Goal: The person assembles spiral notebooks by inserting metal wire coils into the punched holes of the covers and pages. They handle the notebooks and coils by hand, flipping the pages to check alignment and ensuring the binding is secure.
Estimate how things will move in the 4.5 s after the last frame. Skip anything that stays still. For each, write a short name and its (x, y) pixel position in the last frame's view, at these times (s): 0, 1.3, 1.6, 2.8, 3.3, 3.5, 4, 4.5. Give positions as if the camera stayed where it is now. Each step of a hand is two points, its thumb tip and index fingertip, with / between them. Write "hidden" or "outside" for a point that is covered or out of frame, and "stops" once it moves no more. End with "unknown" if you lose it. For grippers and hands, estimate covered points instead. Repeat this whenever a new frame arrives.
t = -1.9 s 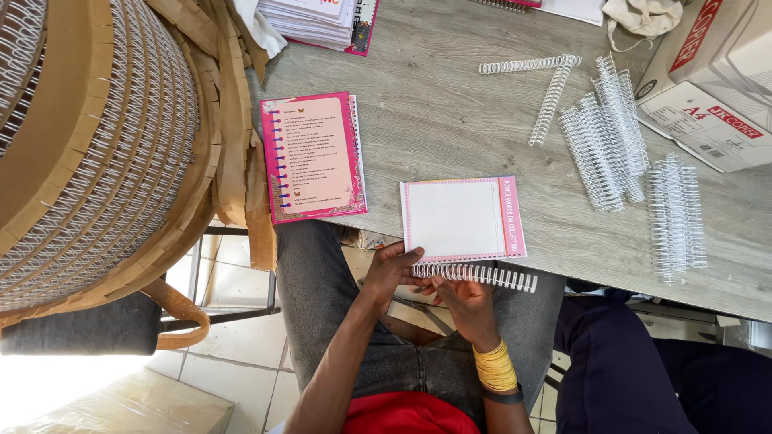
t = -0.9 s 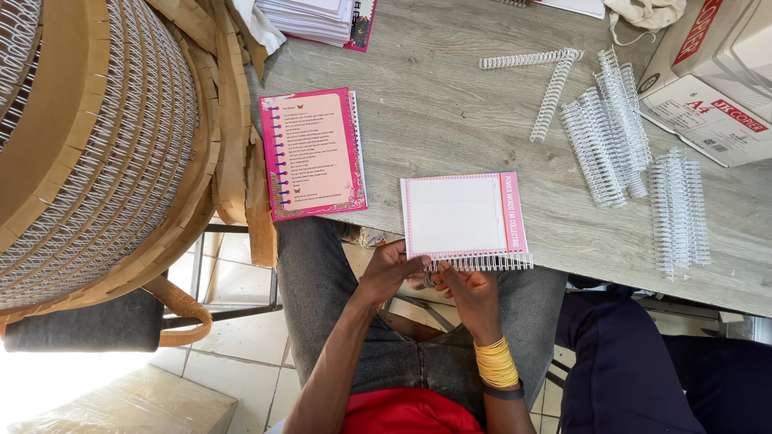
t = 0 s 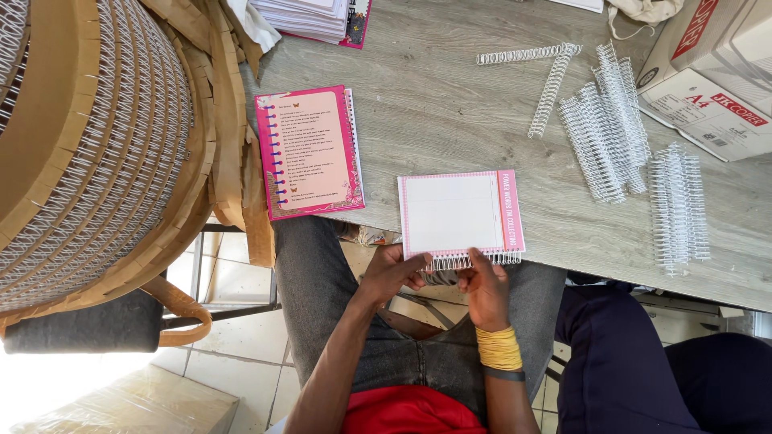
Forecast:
stack of punched pages with pink border: (461, 215) (463, 215) (465, 216) (465, 217) (466, 216) (464, 217) (495, 240) (475, 252)
white wire binding coil: (468, 259) (464, 262) (463, 262) (462, 261) (464, 263) (466, 264) (551, 266) (533, 271)
left hand: (431, 265)/(428, 269) (428, 260)/(424, 265) (422, 258)/(419, 266) (425, 264)/(417, 255) (421, 255)/(418, 263) (419, 256)/(418, 267) (435, 277)/(412, 221) (422, 273)/(418, 260)
right hand: (474, 258)/(468, 275) (474, 265)/(470, 270) (502, 262)/(498, 268) (495, 267)/(473, 278) (511, 259)/(496, 270) (546, 280)/(532, 293) (517, 271)/(524, 263) (525, 265)/(520, 256)

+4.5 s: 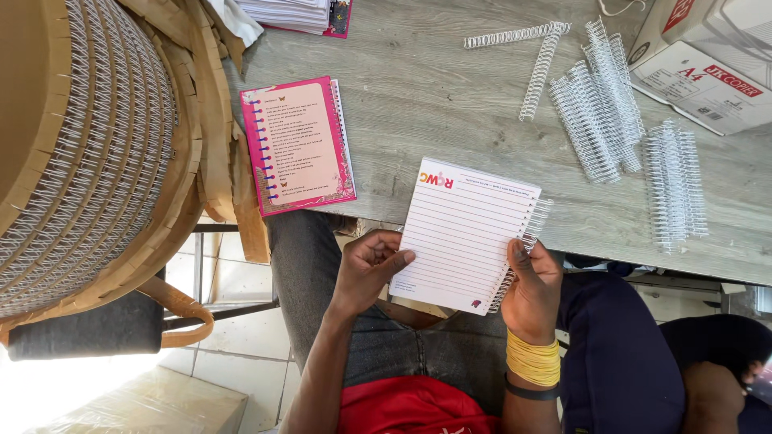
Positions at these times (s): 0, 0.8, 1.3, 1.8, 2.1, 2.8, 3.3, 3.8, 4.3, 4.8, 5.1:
stack of punched pages with pink border: (463, 235) (564, 153) (466, 197) stops
white wire binding coil: (521, 251) (490, 244) (467, 239) stops
pink front cover with Girl Power title: (296, 146) (296, 146) (297, 147) (318, 192) (372, 221) (401, 232) (404, 233) (431, 219) (492, 201) (437, 208) (438, 216)
pink back cover with butterfly and quote: hidden hidden hidden (279, 131) (279, 131) (284, 158) (288, 157) (323, 184) (413, 185) (421, 129) (439, 140)
left hand: (416, 261)/(412, 248) (403, 248)/(403, 240) (325, 233)/(324, 192) (336, 253)/(343, 250) (339, 281)/(351, 268) (288, 243)/(290, 214) (281, 219)/(265, 220) (296, 246)/(294, 230) (382, 259)/(375, 236) (403, 266)/(396, 240) (397, 268)/(391, 240)
right hand: (520, 248)/(514, 239) (558, 231)/(563, 223) (451, 246)/(449, 231) (398, 268)/(382, 258) (415, 250)/(406, 255) (441, 255)/(437, 268) (447, 257)/(437, 261) (485, 259)/(475, 264) (498, 297)/(517, 273) (422, 285)/(434, 257) (428, 298)/(453, 263)

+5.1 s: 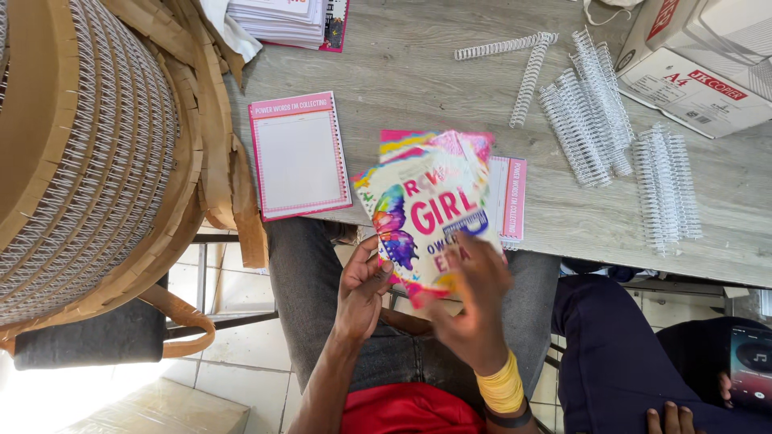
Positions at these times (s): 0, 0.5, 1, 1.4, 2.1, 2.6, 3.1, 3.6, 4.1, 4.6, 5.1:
stack of punched pages with pink border: (505, 195) (505, 195) (505, 195) (505, 195) (505, 195) (505, 195) (505, 195) (505, 195) (505, 195) (454, 208) (423, 203)
white wire binding coil: (485, 235) (485, 235) (485, 235) (485, 235) (485, 235) (485, 235) (485, 235) (485, 235) (485, 235) (464, 252) (464, 229)
pink front cover with Girl Power title: (432, 219) (445, 277) (417, 260) (422, 259) (435, 273) (375, 224) (393, 242) (526, 195) (525, 173) (585, 193) (619, 224)
pink back cover with butterfly and quote: (422, 142) (484, 208) (583, 203) (608, 250) (501, 346) (461, 239) (450, 247) (531, 195) (525, 178) (585, 194) (622, 223)
left hand: (391, 271)/(386, 244) (417, 284)/(409, 256) (394, 270)/(398, 270) (393, 264)/(401, 260) (425, 326)/(428, 283) (403, 269)/(383, 248) (408, 273)/(399, 275) (462, 208)/(453, 187) (435, 208)/(393, 182) (429, 249)/(421, 252) (440, 265)/(442, 266)
right hand: (419, 298)/(443, 263) (509, 252)/(495, 245) (591, 261)/(601, 234) (572, 287)/(600, 240) (543, 333)/(519, 303) (531, 271)/(498, 249) (487, 272)/(487, 268) (524, 223)/(528, 208) (513, 221)/(522, 200) (558, 243)/(579, 222) (598, 280)/(625, 243)

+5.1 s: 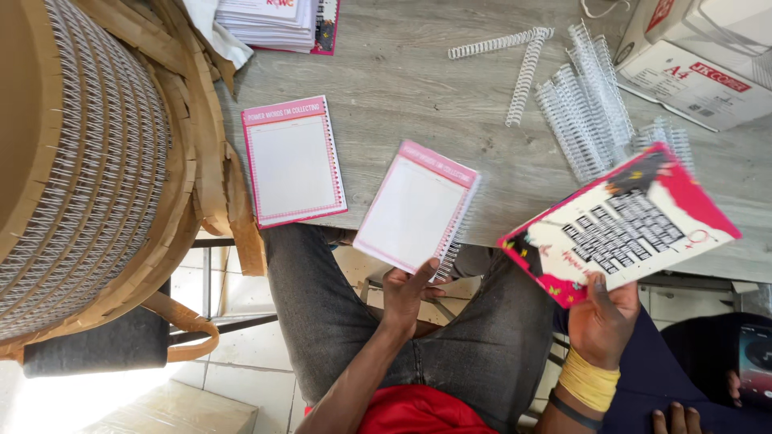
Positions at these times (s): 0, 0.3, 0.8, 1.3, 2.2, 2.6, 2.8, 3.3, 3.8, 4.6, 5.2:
stack of punched pages with pink border: (417, 207) (414, 211) (407, 215) (414, 216) (414, 214) (414, 214) (413, 215) (411, 217) (427, 229) (440, 237) (442, 235)
white wire binding coil: (457, 235) (460, 227) (455, 230) (460, 231) (463, 229) (460, 229) (459, 228) (458, 230) (468, 231) (471, 277) (455, 281)
pink front cover with Girl Power title: (619, 223) (538, 236) (519, 240) (515, 241) (531, 238) (522, 239) (516, 239) (507, 240) hidden hidden hidden
pink back cover with butterfly and quote: (619, 225) (538, 237) (519, 240) (515, 241) (531, 238) (522, 239) (516, 239) (507, 240) (509, 232) hidden hidden
left hand: (438, 268)/(441, 268) (445, 273)/(444, 275) (447, 272)/(433, 289) (450, 278)/(444, 271) (450, 278)/(441, 266) (451, 276)/(440, 265) (450, 278)/(439, 267) (451, 273)/(440, 261) (447, 283)/(443, 245) (437, 303)/(424, 292) (424, 287)/(418, 265)
right hand: (598, 281)/(626, 242) (554, 281)/(556, 259) (539, 276)/(538, 252) (536, 264)/(533, 257) (550, 269)/(548, 262) (540, 271)/(538, 270) (535, 266)/(532, 268) (527, 268)/(523, 280) (516, 274)/(509, 275) (459, 290)/(462, 292) (493, 274)/(500, 278)

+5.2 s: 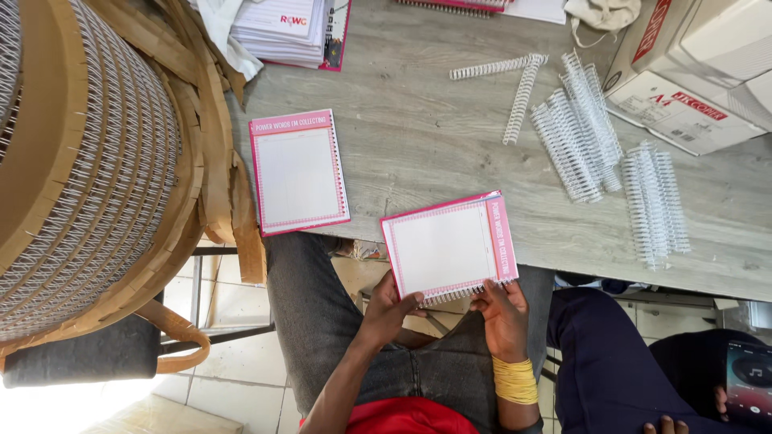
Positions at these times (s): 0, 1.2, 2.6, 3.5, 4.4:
stack of punched pages with pink border: (449, 247) outside hidden hidden hidden
white wire binding coil: (458, 293) outside hidden hidden hidden
stack of punched pages with pink border: (299, 171) (299, 171) (298, 174) (428, 177) (423, 293)
left hand: (424, 300)/(418, 279) (395, 274)/(407, 278) (331, 232)/(315, 218) (373, 240)/(395, 236) (385, 284)/(387, 263)
right hand: (490, 290)/(497, 294) outside (364, 242)/(366, 207) (474, 293)/(422, 275) (485, 296)/(469, 296)

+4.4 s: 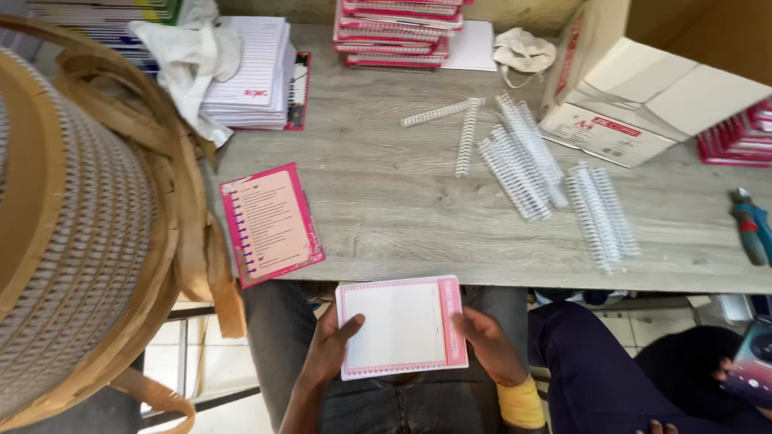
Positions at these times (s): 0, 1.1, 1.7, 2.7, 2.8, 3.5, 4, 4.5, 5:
stack of punched pages with pink border: (402, 327) (426, 253) (403, 265) (402, 267) (402, 267) (401, 264) (407, 261) (397, 232) (397, 232)
white wire binding coil: (440, 112) (440, 112) (440, 112) (386, 187) (381, 191) (373, 194) (422, 179) (442, 159) (456, 269)
white wire binding coil: (467, 140) (467, 140) (467, 140) (400, 152) (377, 150) (377, 150) (424, 177) (405, 163) (351, 259)
left hand: (363, 321)/(364, 301) (383, 266)/(388, 264) (371, 305)/(380, 307) (373, 310)/(381, 298) (373, 309)/(380, 299) (384, 302)/(390, 311) (384, 299)/(387, 310) (371, 258)/(348, 245) (379, 271)/(372, 253)
right hand: (460, 322)/(446, 324) (465, 277)/(463, 280) (454, 244)/(456, 235) (458, 191)/(454, 171) (443, 195)/(441, 174) (386, 206)/(383, 194) (413, 179)/(419, 194) (457, 162)/(446, 157) (507, 296)/(458, 254)

